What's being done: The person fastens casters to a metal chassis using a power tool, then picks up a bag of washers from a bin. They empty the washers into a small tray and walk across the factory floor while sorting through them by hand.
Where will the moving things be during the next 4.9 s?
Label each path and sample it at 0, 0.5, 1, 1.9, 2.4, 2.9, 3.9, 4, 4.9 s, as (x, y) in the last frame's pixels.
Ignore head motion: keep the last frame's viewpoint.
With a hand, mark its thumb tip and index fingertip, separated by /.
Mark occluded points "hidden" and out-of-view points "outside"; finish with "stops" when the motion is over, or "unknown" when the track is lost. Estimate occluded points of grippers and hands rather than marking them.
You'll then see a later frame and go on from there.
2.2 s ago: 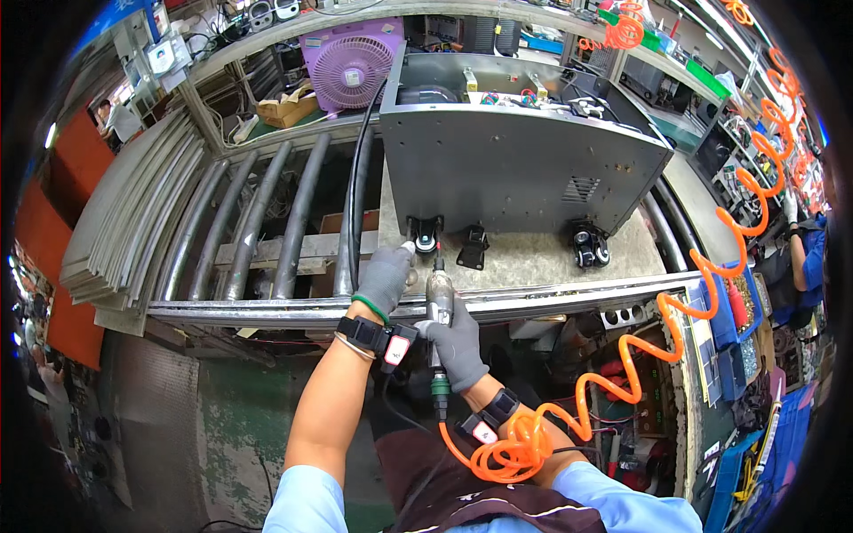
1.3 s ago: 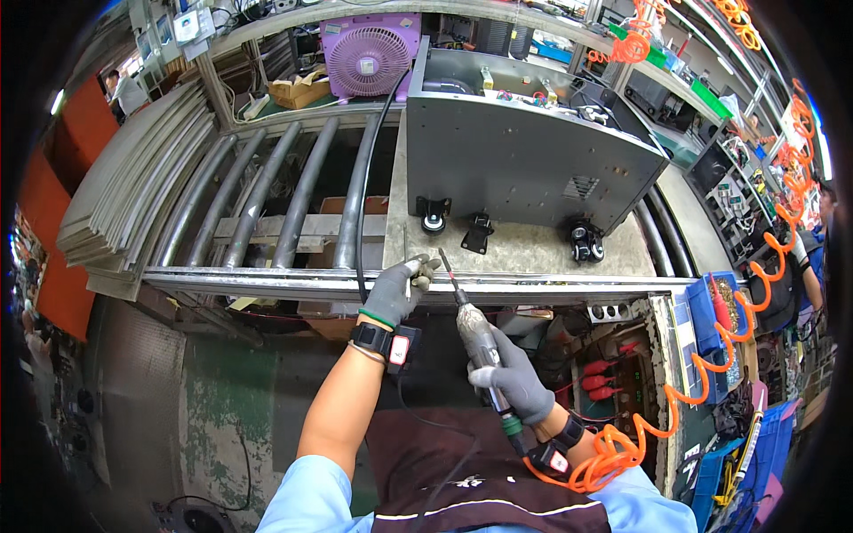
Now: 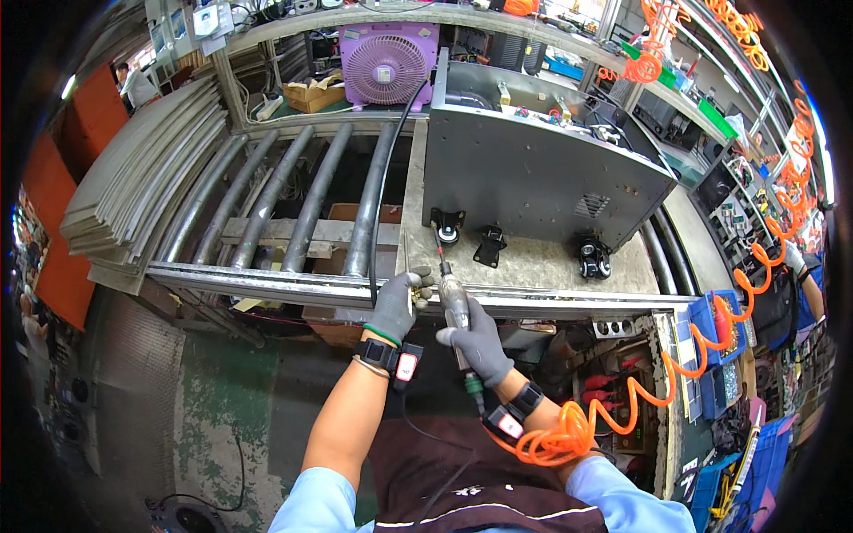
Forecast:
pneumatic screwdriver with orange coiled hose: (457, 314) (439, 296) (433, 291) (464, 347) (448, 341) (441, 302) (441, 339) (446, 347) (585, 429)
thin metal rod tool: (407, 257) (398, 259) (382, 247) (406, 228) (395, 226) (395, 242) (377, 257) (378, 256) (569, 299)
left hand: (416, 274)/(425, 271) (411, 276)/(418, 274) (396, 268)/(405, 273) (416, 246)/(422, 257) (408, 249)/(417, 256) (407, 265)/(414, 263) (393, 276)/(401, 278) (394, 275)/(402, 276) (572, 323)/(574, 333)
right hand: (442, 336)/(454, 300) (418, 310)/(436, 285) (415, 299)/(429, 280) (455, 382)/(470, 322) (436, 364)/(448, 319) (424, 315)/(438, 295) (426, 355)/(444, 318) (431, 366)/(448, 324) (574, 458)/(592, 404)

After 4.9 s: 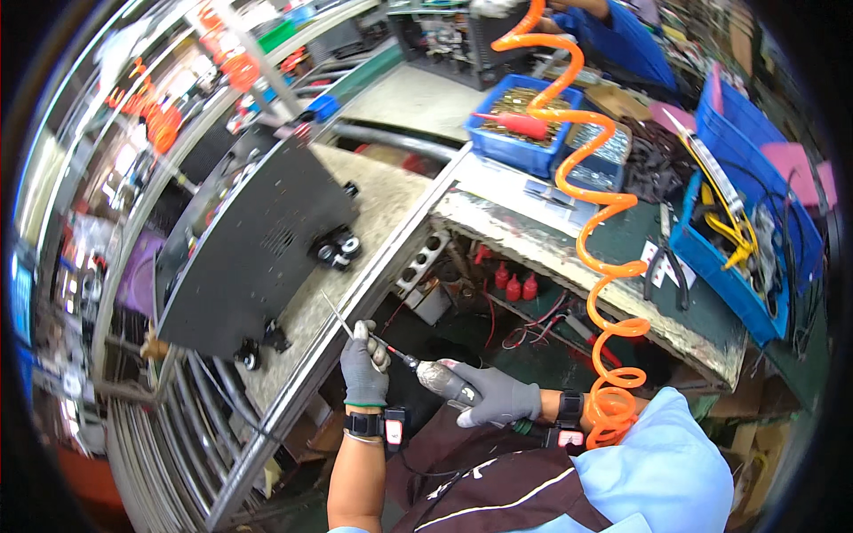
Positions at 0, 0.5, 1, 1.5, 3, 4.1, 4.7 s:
pneumatic screwdriver with orange coiled hose: (453, 386) (579, 342) (582, 330) (494, 340) (283, 378) (245, 370) (247, 369)
black swivel caster: (276, 336) (276, 336) (276, 336) (276, 336) (217, 357) (190, 331) (187, 332)
thin metal rod tool: (337, 314) (557, 204) (557, 204) hidden hidden hidden hidden
left hand: (359, 324)/(372, 325) (540, 244)/(545, 249) (478, 254)/(492, 256) (340, 252)/(342, 267) (212, 363)/(215, 359) (190, 329)/(169, 312) (189, 327)/(170, 311)
right hand: (463, 421)/(443, 358) (563, 364)/(593, 299) (574, 368)/(585, 305) (497, 373)/(488, 317) (287, 402)/(280, 364) (248, 392)/(243, 361) (248, 392)/(244, 362)

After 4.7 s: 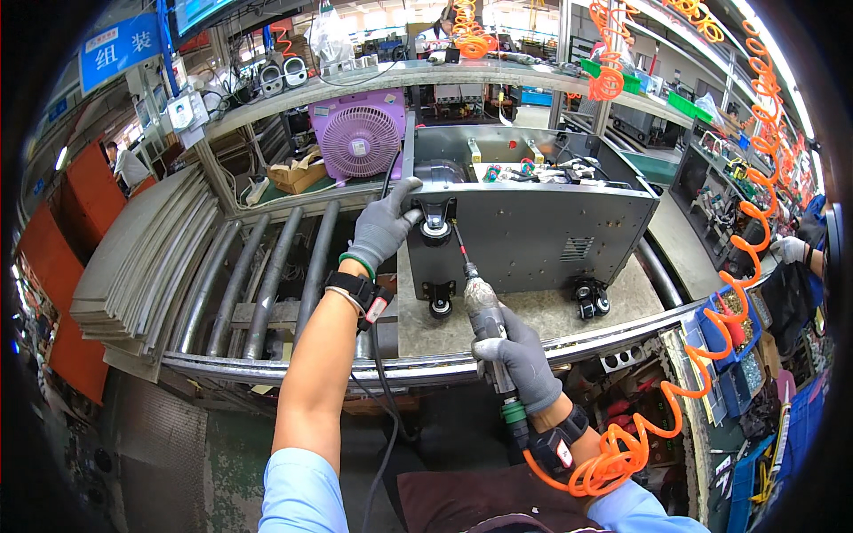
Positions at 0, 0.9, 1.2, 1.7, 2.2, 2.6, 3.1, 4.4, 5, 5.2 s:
pneumatic screwdriver with orange coiled hose: (489, 324) (464, 319) (476, 313) (502, 374) (491, 394) (491, 398) (487, 381) (492, 356) (479, 379) (480, 376)
left hand: (417, 216)/(416, 182) (417, 213)/(413, 181) (419, 215)/(417, 181) (418, 270)/(427, 271) (418, 285)/(429, 278) (418, 289)/(426, 281) (414, 271)/(425, 259) (399, 268)/(417, 274) (407, 260)/(418, 274) (399, 261)/(413, 271)
right hand: (481, 348)/(478, 311) (449, 328)/(451, 305) (465, 322)/(461, 303) (503, 403)/(491, 359) (491, 425)/(480, 378) (486, 432)/(484, 371) (479, 412)/(481, 353) (484, 379)/(475, 326) (468, 407)/(470, 349) (478, 405)/(463, 371)

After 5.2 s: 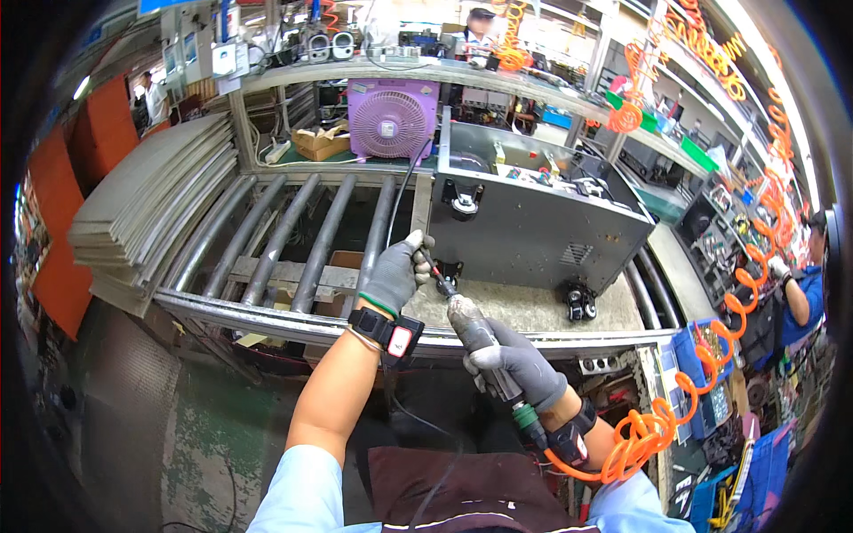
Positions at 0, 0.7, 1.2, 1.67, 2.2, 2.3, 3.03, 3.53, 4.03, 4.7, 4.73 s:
pneumatic screwdriver with orange coiled hose: (481, 341) (467, 339) (459, 297) (439, 285) (445, 283) (449, 283) (473, 337) (464, 276) (446, 264) (447, 382) (469, 388)
left hand: (418, 232)/(429, 244) (431, 235)/(439, 250) (424, 260)/(432, 251) (424, 266)/(426, 275) (412, 258)/(416, 263) (411, 248)/(415, 254) (422, 231)/(427, 242) (411, 287)/(421, 291) (418, 393)/(424, 394) (432, 406)/(440, 410) (434, 403)/(443, 408)
right hand: (479, 364)/(463, 338) (458, 368)/(464, 322) (456, 310)/(455, 287) (432, 283)/(432, 271) (432, 277)/(436, 266) (439, 282)/(441, 269) (460, 365)/(470, 313) (449, 287)/(454, 263) (429, 258)/(436, 255) (429, 390)/(433, 331) (460, 405)/(460, 349)

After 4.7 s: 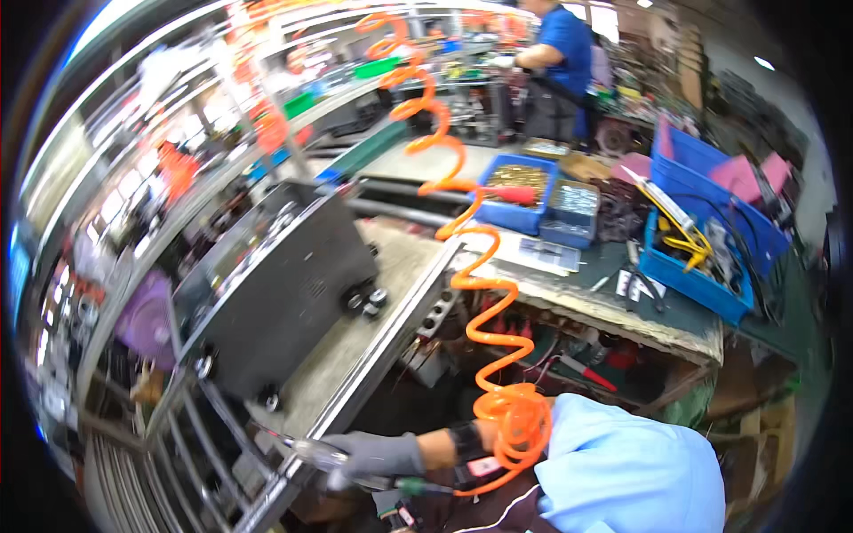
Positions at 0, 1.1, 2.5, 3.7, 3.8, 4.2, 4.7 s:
pneumatic screwdriver with orange coiled hose: (333, 458) (609, 284) (615, 283) (508, 325) (499, 333) (495, 348) (474, 350)
handful of brass screws: hidden (547, 184) (533, 170) (423, 302) (415, 309) (413, 317) (399, 327)
left hand: (391, 451)/(400, 447) (555, 196)/(545, 193) (531, 156)/(536, 164) (412, 285)/(423, 291) (406, 293)/(417, 299) (411, 304)/(421, 314) (392, 312)/(404, 317)
right hand: (331, 479)/(306, 439) (601, 302)/(615, 273) (607, 300)/(619, 269) (523, 336)/(492, 320) (516, 346)/(486, 328) (511, 373)/(487, 327) (484, 368)/(460, 332)

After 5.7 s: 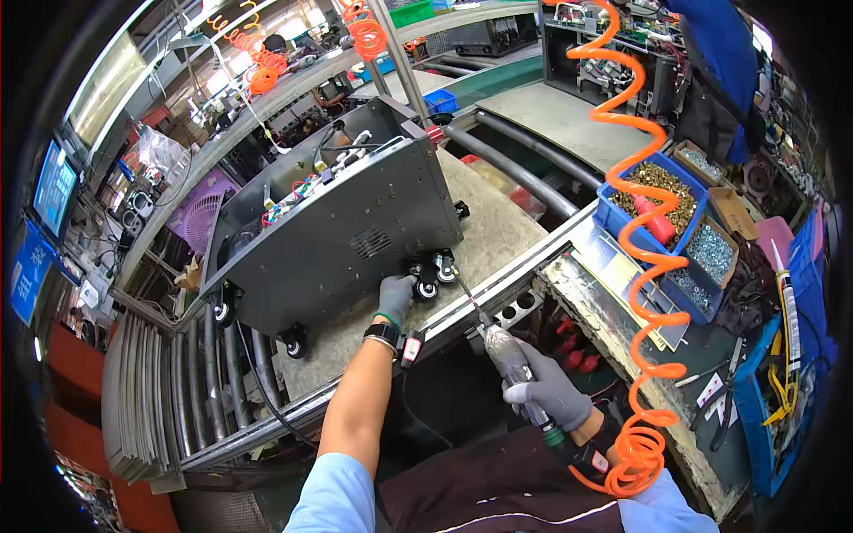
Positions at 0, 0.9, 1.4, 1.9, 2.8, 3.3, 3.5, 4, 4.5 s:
pneumatic screwdriver with orange coiled hose: (514, 366) (493, 305) (488, 248) (489, 246) (499, 251) (480, 287) (480, 291) (477, 296) (461, 288)
black swivel caster with brake: (422, 281) (411, 235) (413, 181) stops
handful of brass screws: hidden hidden hidden hidden (397, 218) (393, 228) (391, 232) (399, 235) (395, 221)
left hand: (415, 273)/(416, 280) (401, 232)/(409, 240) (396, 176)/(394, 193) (399, 173)/(399, 194) (390, 197)/(399, 194) (389, 201)/(402, 196) (389, 209)/(396, 197) (394, 212)/(397, 203) (387, 204)/(393, 195)
right hand: (511, 396)/(503, 346) (489, 342)/(485, 281) (482, 262)/(474, 243) (484, 262)/(477, 244) (488, 280)/(482, 237) (481, 323)/(468, 273) (479, 327)/(465, 281) (473, 334)/(476, 261) (455, 321)/(450, 270)

